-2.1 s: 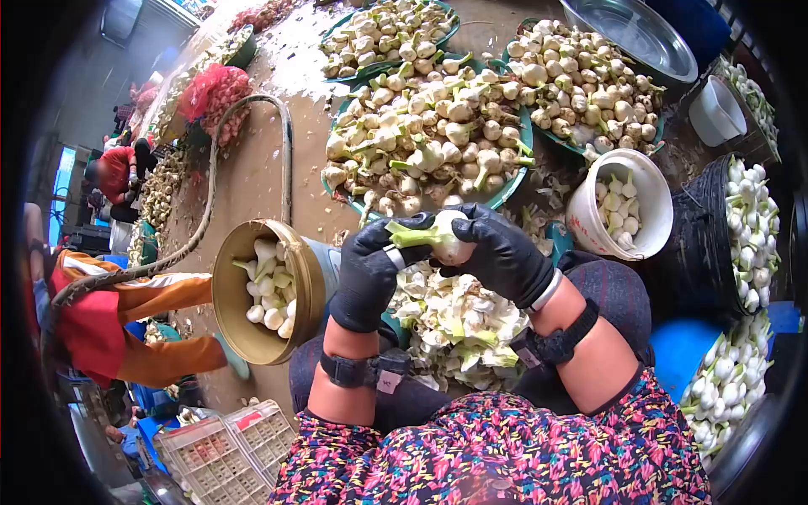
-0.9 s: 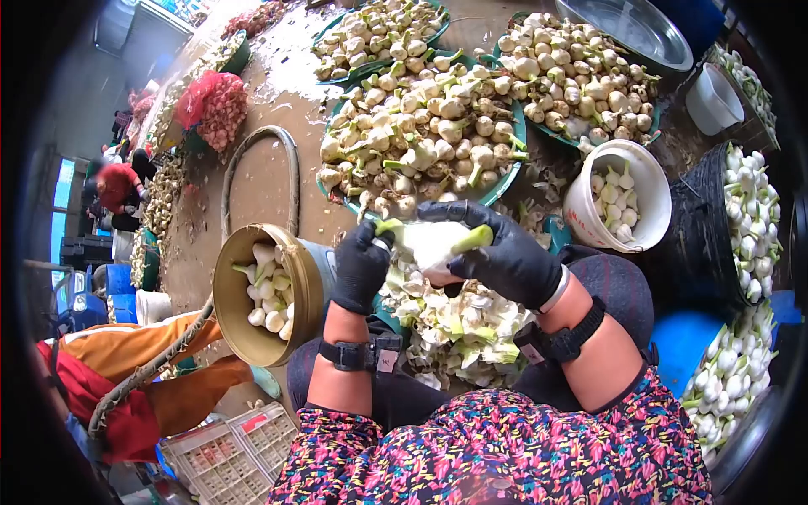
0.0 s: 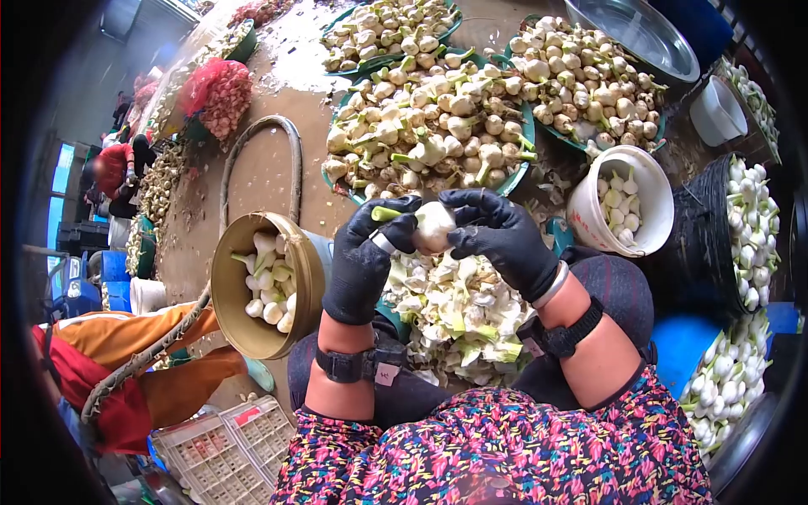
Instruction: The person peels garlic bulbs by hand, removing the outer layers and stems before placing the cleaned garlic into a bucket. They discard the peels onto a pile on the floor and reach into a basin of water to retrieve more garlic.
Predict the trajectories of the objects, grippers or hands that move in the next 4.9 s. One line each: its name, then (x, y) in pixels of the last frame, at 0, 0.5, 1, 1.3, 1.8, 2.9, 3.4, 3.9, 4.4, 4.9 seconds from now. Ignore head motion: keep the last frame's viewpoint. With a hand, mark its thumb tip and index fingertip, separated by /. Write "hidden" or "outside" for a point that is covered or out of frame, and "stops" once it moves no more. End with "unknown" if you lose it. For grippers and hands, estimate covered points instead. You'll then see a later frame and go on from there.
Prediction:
garlic bulb with green stem: (433, 226) (436, 235) (414, 217) (406, 214) (441, 217) (415, 199) hidden hidden hidden hidden
round garlic bulb: hidden hidden (455, 199) (455, 199) (455, 199) (455, 199) (455, 199) (461, 183) (468, 167) (426, 162)
left hand: (409, 226)/(414, 210) (420, 235)/(424, 217) (383, 212)/(390, 200) (379, 212)/(383, 198) (429, 232)/(420, 215) (386, 218)/(388, 199) (332, 223)/(337, 212) (468, 199)/(460, 188) (457, 154)/(464, 137) (436, 166)/(429, 138)
right hand: (453, 241)/(442, 202) (453, 245)/(447, 221) (455, 268)/(457, 259) (453, 271)/(457, 259) (458, 221)/(465, 209) (452, 234)/(457, 234) (516, 179)/(511, 176) (518, 178)/(512, 170) (479, 171)/(470, 142) (454, 160)/(445, 148)

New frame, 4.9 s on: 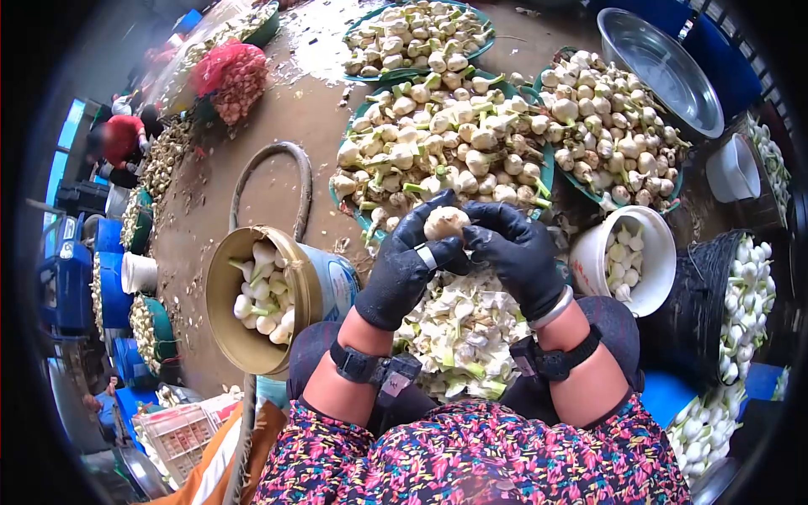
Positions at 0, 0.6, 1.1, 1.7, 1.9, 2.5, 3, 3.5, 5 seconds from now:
round garlic bulb: (446, 225) (449, 237) (451, 226) (442, 229) (448, 231) (450, 242) (455, 249) (448, 235) (460, 246)
left hand: (457, 243)/(453, 199) (459, 258)/(454, 212) (463, 246)/(449, 201) (443, 247)/(446, 195) (437, 242)/(448, 201) (462, 258)/(457, 216) (471, 272)/(464, 220) (461, 261)/(457, 207) (470, 269)/(466, 232)
right hand: (475, 232)/(468, 214) (479, 234)/(476, 224) (474, 228)/(469, 226) (490, 256)/(495, 256) (492, 237)/(486, 223) (474, 256)/(471, 239) (480, 245)/(478, 241) (497, 222)/(489, 222) (472, 254)/(466, 251)

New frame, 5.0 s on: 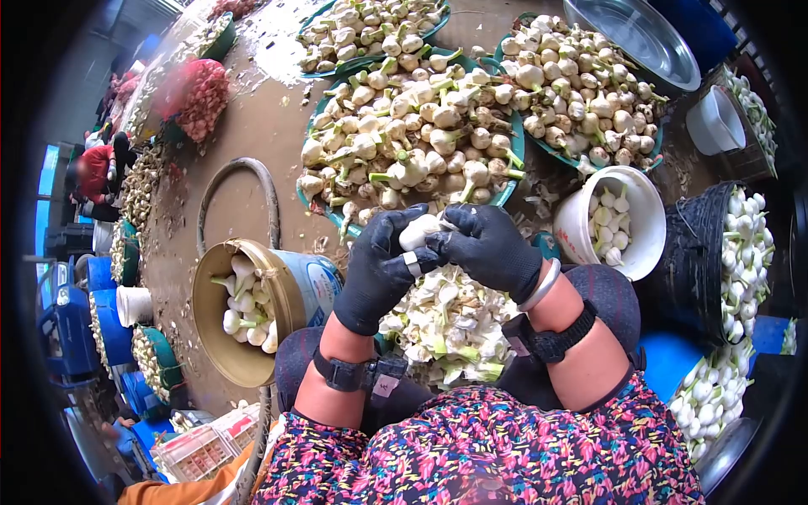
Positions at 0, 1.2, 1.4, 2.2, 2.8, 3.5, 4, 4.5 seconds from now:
round garlic bulb: (423, 232) (430, 234) (420, 242) (400, 222) (202, 262) hidden hidden hidden
left hand: (434, 256)/(426, 217) (437, 259)/(431, 204) (416, 251)/(424, 206) (398, 236)/(399, 191) (193, 276)/(190, 241) (442, 195)/(452, 179) (452, 211)/(438, 200) (420, 173)/(423, 170)
right hand: (435, 239)/(430, 237) (458, 219)/(461, 211) (470, 205)/(472, 205) (450, 211)/(447, 211) (428, 302)/(431, 282) (443, 277)/(442, 275) (455, 273)/(452, 263) (430, 227)/(435, 163)

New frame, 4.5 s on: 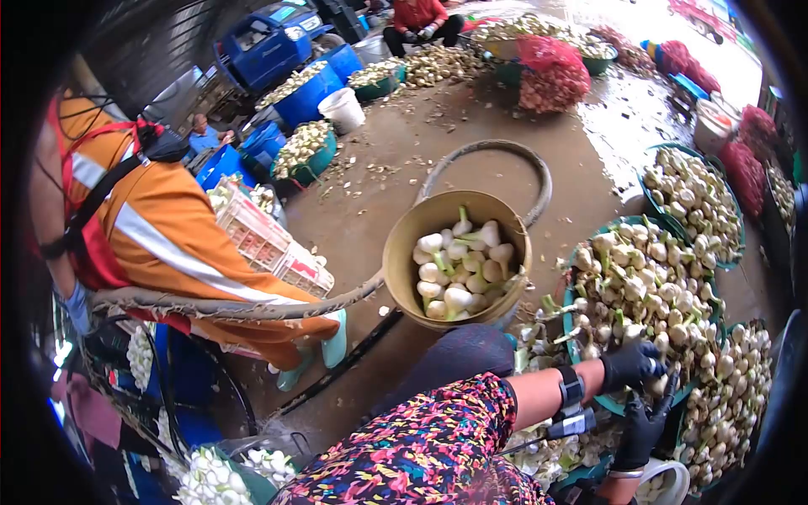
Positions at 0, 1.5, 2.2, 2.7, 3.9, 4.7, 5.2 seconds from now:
garlic bulb with short stem: (651, 367) (607, 405) (625, 415) (620, 413) (623, 431) (629, 431) (610, 433)
left hand: (662, 366)/(662, 364) (599, 402)/(600, 393) (616, 405)/(616, 398) (605, 405)/(614, 397) (602, 427)/(619, 426) (609, 438)/(632, 420) (611, 415)/(620, 413)
right hand: (637, 398)/(674, 372) (611, 419)/(632, 388) (629, 426)/(641, 405) (619, 422)/(639, 398) (621, 439)/(630, 419) (618, 435)/(644, 420) (615, 442)/(621, 441)

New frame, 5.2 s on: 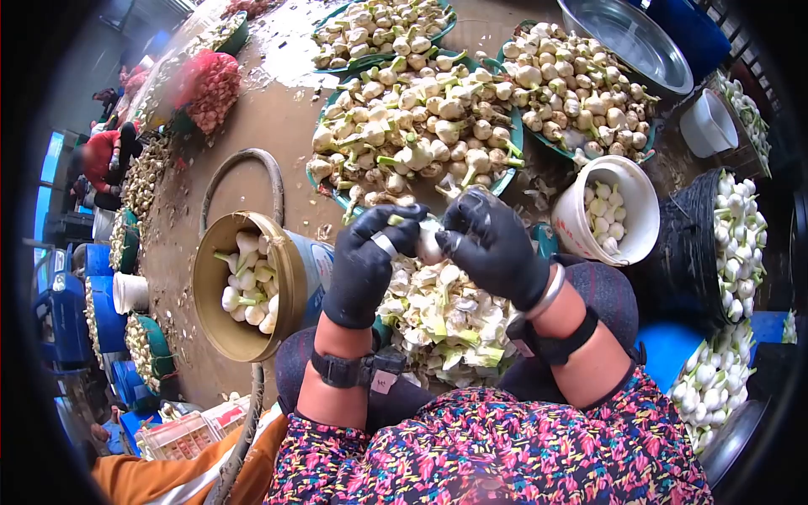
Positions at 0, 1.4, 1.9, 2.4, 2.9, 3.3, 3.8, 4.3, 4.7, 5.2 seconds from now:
garlic bulb with short stem: (431, 241) (481, 170) hidden hidden hidden hidden hidden hidden hidden hidden
small garlic bulb with thin stem: hidden hidden (448, 193) (484, 187) (472, 217) (463, 219) (461, 224) (482, 234) (462, 226) (453, 224)
left hand: (406, 231)/(416, 218) (435, 175)/(445, 152) (448, 198)/(448, 197) (467, 200)/(482, 180) (442, 233)/(452, 220) (450, 235)/(457, 222) (438, 243)/(452, 226) (390, 214)/(399, 192) (444, 231)/(452, 209) (452, 238)/(451, 208)
right hand: (445, 240)/(451, 232) (464, 304)/(450, 296) (461, 278)/(453, 266) (484, 215)/(504, 162) (468, 231)/(470, 197) (464, 222)/(459, 203) (461, 226)/(448, 217) (499, 236)/(466, 210) (465, 246)/(461, 206) (475, 231)/(467, 220)

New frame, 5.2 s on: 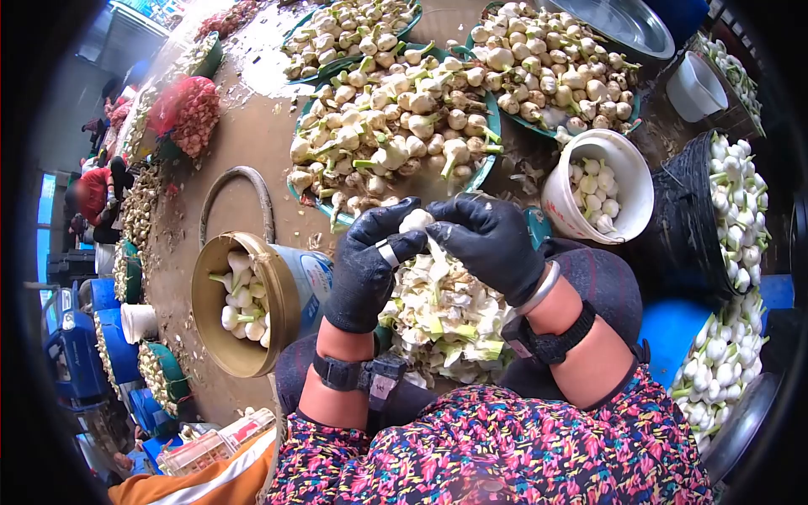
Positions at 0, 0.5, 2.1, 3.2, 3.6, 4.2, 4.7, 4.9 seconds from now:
large garlic bulb with thick green stem: (456, 150) (456, 150) (455, 155) (439, 210) (439, 245) (431, 248) (383, 201) (230, 225)
left hand: (414, 240)/(413, 208) (409, 234)/(407, 187) (430, 170)/(437, 161) (409, 226)/(416, 202) (406, 235)/(411, 213) (402, 229)/(409, 217) (340, 200)/(351, 182) (207, 234)/(206, 220)
right hand: (440, 229)/(431, 218) (449, 218)/(446, 214) (473, 207)/(479, 160) (439, 217)/(435, 178) (443, 214)/(417, 232) (440, 212)/(427, 210) (449, 283)/(453, 276) (451, 244)/(453, 239)

